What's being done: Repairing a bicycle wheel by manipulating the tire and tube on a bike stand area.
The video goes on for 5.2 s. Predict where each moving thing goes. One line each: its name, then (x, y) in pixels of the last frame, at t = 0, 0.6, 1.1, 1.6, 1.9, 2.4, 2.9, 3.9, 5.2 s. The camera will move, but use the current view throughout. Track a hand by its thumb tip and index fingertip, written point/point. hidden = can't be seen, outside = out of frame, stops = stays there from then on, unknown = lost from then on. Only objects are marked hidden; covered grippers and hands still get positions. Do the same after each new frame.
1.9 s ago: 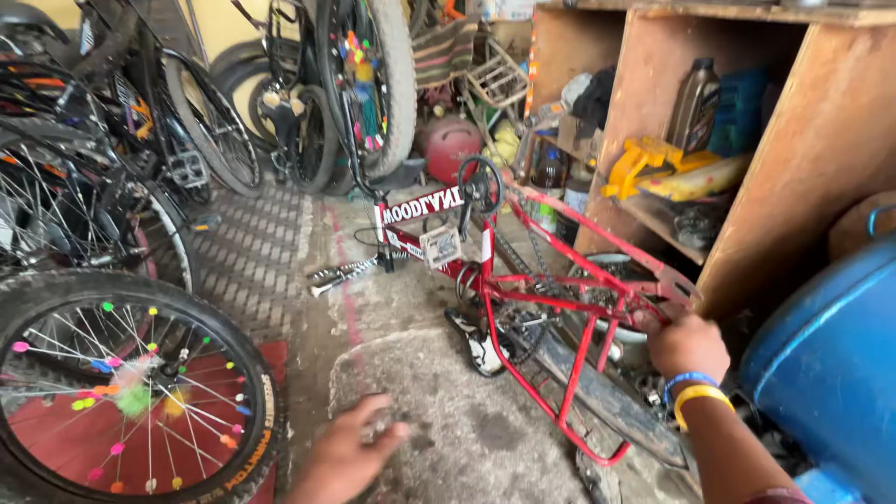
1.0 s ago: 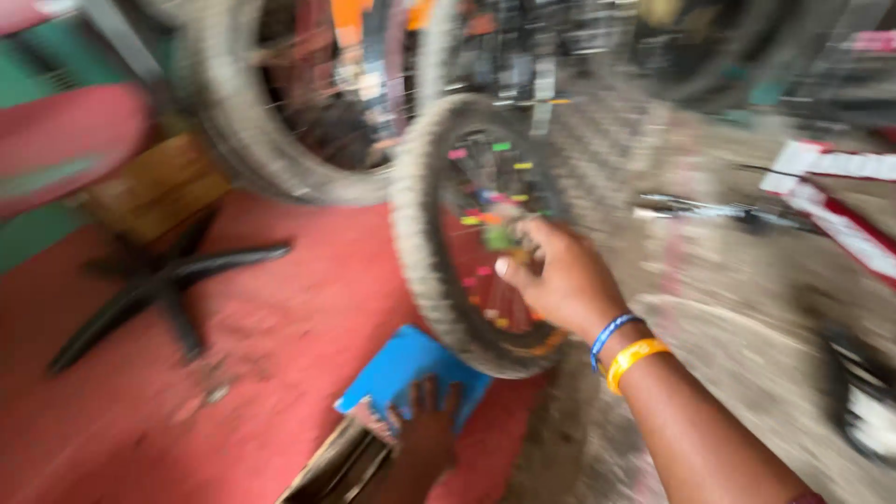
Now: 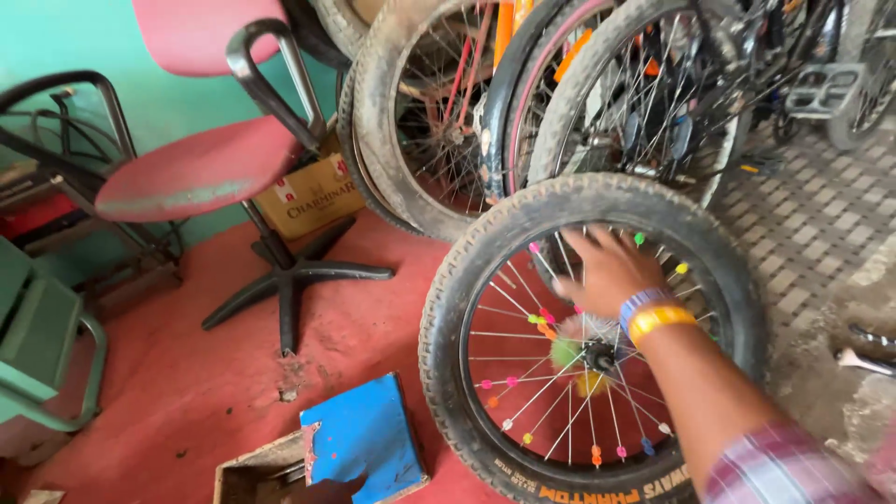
bicycle wheel with fat tire and colorful spoke beads: (594, 343) (594, 343) (575, 243) (741, 273) (778, 294) (810, 335) (759, 331) (739, 456) (613, 441)
wooden box stool with blue top: (336, 451) (352, 355) hidden hidden hidden hidden hidden hidden hidden
left hand: (357, 432)/(364, 412) (428, 193)/(420, 163) (579, 159)/(554, 137) (884, 211)/outside outside (815, 346)/outside (601, 354)/(717, 331) (622, 266)/(694, 209) (529, 307)/(523, 316)
right hand: (561, 286)/(570, 228) (611, 314)/(638, 275) (671, 209)/(711, 172) (858, 196)/outside outside (767, 345)/outside (538, 344)/(635, 373) (618, 322)/(689, 405) (438, 353)/(465, 386)

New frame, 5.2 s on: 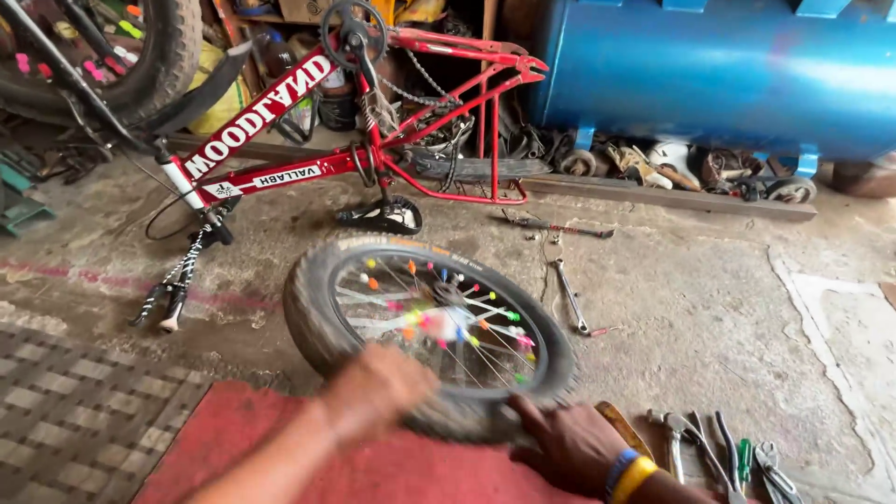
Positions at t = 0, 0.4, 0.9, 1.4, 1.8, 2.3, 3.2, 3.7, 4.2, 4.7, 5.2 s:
small yellow tool container: (620, 427) (620, 427) (602, 385) (629, 390) stops
orange-handled scissors: (631, 402) (631, 402) (631, 402) (631, 402) (631, 402) (631, 402) (631, 402) (660, 372) (686, 374) (654, 381) (623, 415)
left hand: (407, 398)/(427, 384) (369, 428)/(389, 387) (426, 400)/(428, 352) (514, 330)/(503, 310) (471, 288)/(459, 286) (381, 406)/(342, 398) (612, 388)/(601, 372) (624, 389)/(610, 371) (592, 320)/(594, 332) (510, 306)/(526, 312) (520, 318)/(534, 326)
right hand: (516, 460)/(515, 400) (566, 428)/(572, 386) (582, 369)/(615, 348) (574, 279)/(591, 263) (475, 280)/(494, 250) (524, 370)/(543, 348) (651, 377)/(663, 370) (634, 383)/(632, 378) (613, 328)/(612, 315) (666, 375)/(708, 372) (659, 405)/(673, 397)

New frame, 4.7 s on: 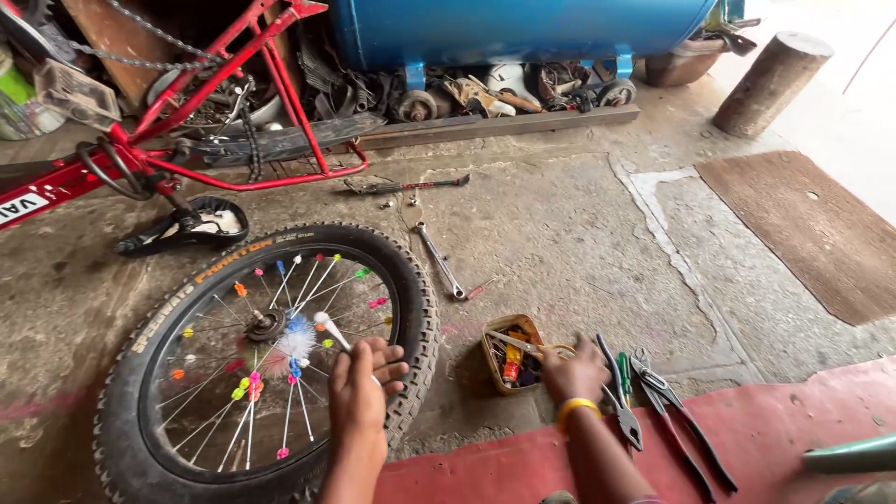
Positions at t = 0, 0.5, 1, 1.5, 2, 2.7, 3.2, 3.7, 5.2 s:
bicycle wheel with fat tire and colorful spoke beads: (269, 367) (269, 367) (269, 367) (276, 374) (277, 368) (287, 378) (299, 361) stops
silver tire lever: (343, 343) (355, 341) (241, 439) outside hidden hidden hidden outside hidden
dark metal tire lever: hidden (581, 356) (486, 339) (289, 304) (111, 454) (196, 450) (178, 477) (192, 466) outside
orange-handled scissors: (536, 349) (507, 389) stops
left hand: (355, 344)/(379, 343) (373, 354)/(394, 355) (269, 451)/(291, 445) outside outside outside outside (186, 494)/(208, 498) outside
right hand: (545, 348)/(581, 333) (544, 376)/(556, 362) (551, 360)/(565, 359) (335, 339)/(338, 325) (135, 475)/(152, 455) (183, 486)/(198, 469) outside/(177, 493) outside/(171, 501) outside

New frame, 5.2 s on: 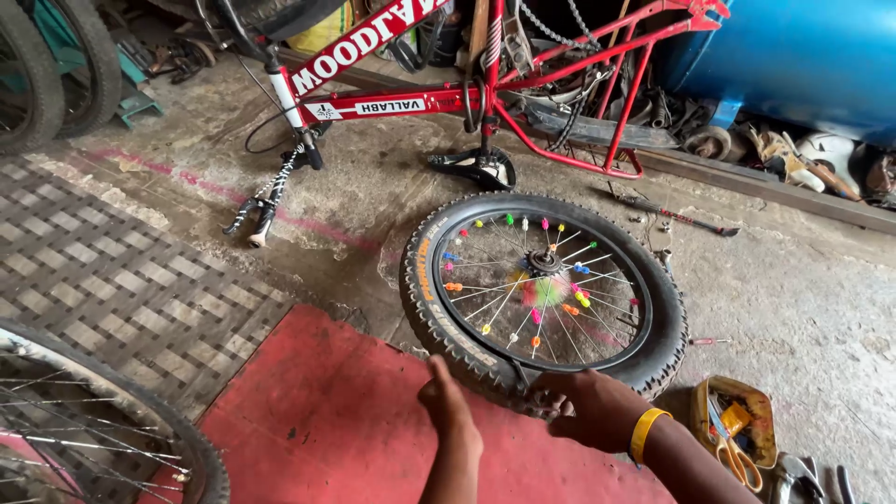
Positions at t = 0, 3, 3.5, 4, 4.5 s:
bicycle wheel with fat tire and colorful spoke beads: (543, 300) (531, 272) (537, 288) (554, 303) (543, 306)
dark metal tire lever: (521, 382) (505, 362) (505, 362) (541, 400) (545, 390)
left hand: (448, 360)/(452, 381) (446, 307)/(427, 315) (481, 303)/(454, 278) (549, 413)/(543, 386) (519, 347)/(516, 342)
right hand: (553, 416)/(534, 386) outside (778, 179)/(771, 181) (577, 378)/(566, 380) (497, 453)/(492, 419)

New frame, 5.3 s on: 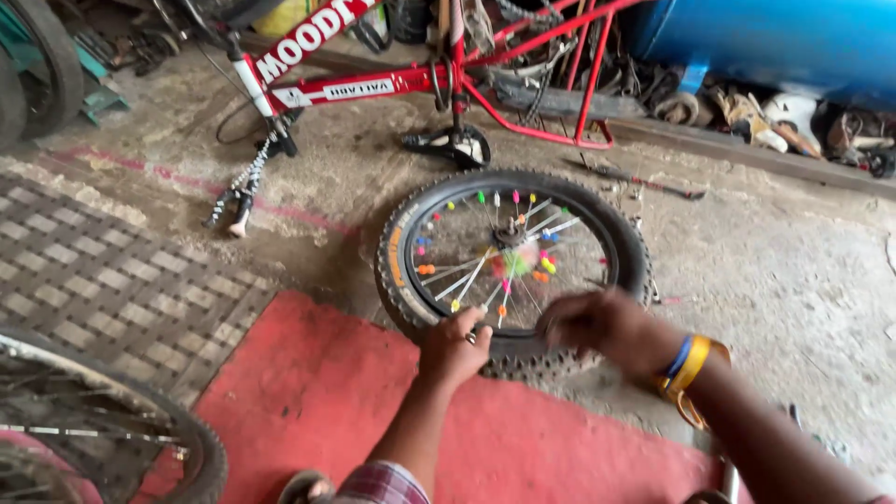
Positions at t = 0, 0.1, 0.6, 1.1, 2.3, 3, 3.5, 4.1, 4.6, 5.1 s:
bicycle wheel with fat tire and colorful spoke beads: (512, 269) (511, 269) (508, 275) (504, 272) (509, 263) (508, 259) (507, 272) (460, 262) (461, 262) (469, 263)
silver tire lever: (472, 337) (470, 339) (463, 364) (454, 377) (411, 271) stops
dark metal tire lever: (521, 333) (538, 306) (523, 366) (505, 360) hidden hidden hidden hidden (492, 343) (486, 339)
left hand: (487, 325)/(482, 311) (485, 335)/(478, 317) (481, 368)/(463, 348) (469, 397)/(455, 362) (518, 316)/(483, 303) (473, 347)/(422, 356) (486, 344)/(471, 367) (401, 319)/(396, 333) (461, 341)/(430, 334) (464, 345)/(434, 331)
right hand: (551, 339)/(542, 339) (567, 306)/(558, 306) (543, 375)/(540, 367) (527, 347)/(525, 344) (535, 312)/(542, 289) (548, 336)/(557, 330) (534, 294)/(546, 300) (540, 318)/(541, 313) (523, 348)/(507, 341) (507, 354)/(498, 336)

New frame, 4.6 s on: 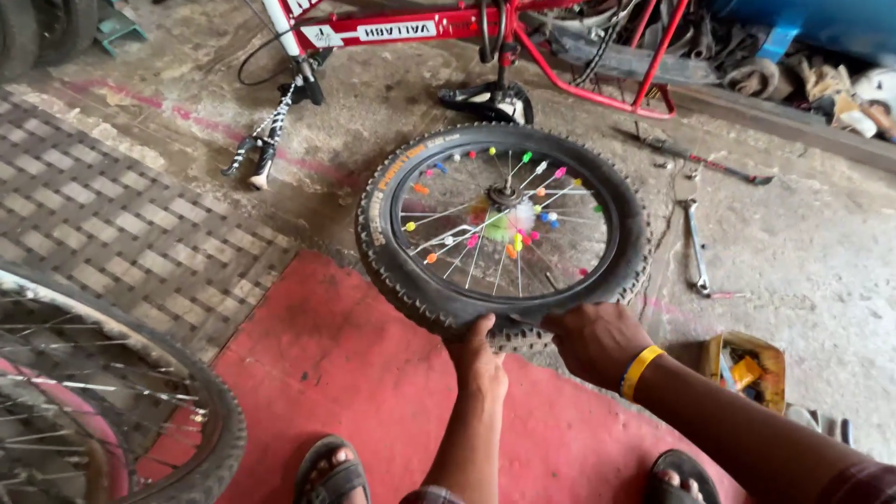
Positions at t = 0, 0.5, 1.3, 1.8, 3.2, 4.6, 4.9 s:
dark metal tire lever: (525, 323) (518, 317) (515, 300) (506, 299) hidden (516, 326) (517, 305)
left hand: (492, 319)/(459, 307) (496, 325)/(464, 305) (495, 322)/(465, 316) (495, 324)/(461, 322) (468, 314)/(426, 320) (507, 332)/(477, 323) (511, 327)/(471, 332)
right hand: (564, 339)/(546, 327) (545, 342)/(536, 321) (526, 297)/(525, 291) (513, 289)/(522, 283) (548, 297)/(552, 292) (537, 351)/(520, 328) (525, 303)/(531, 296)

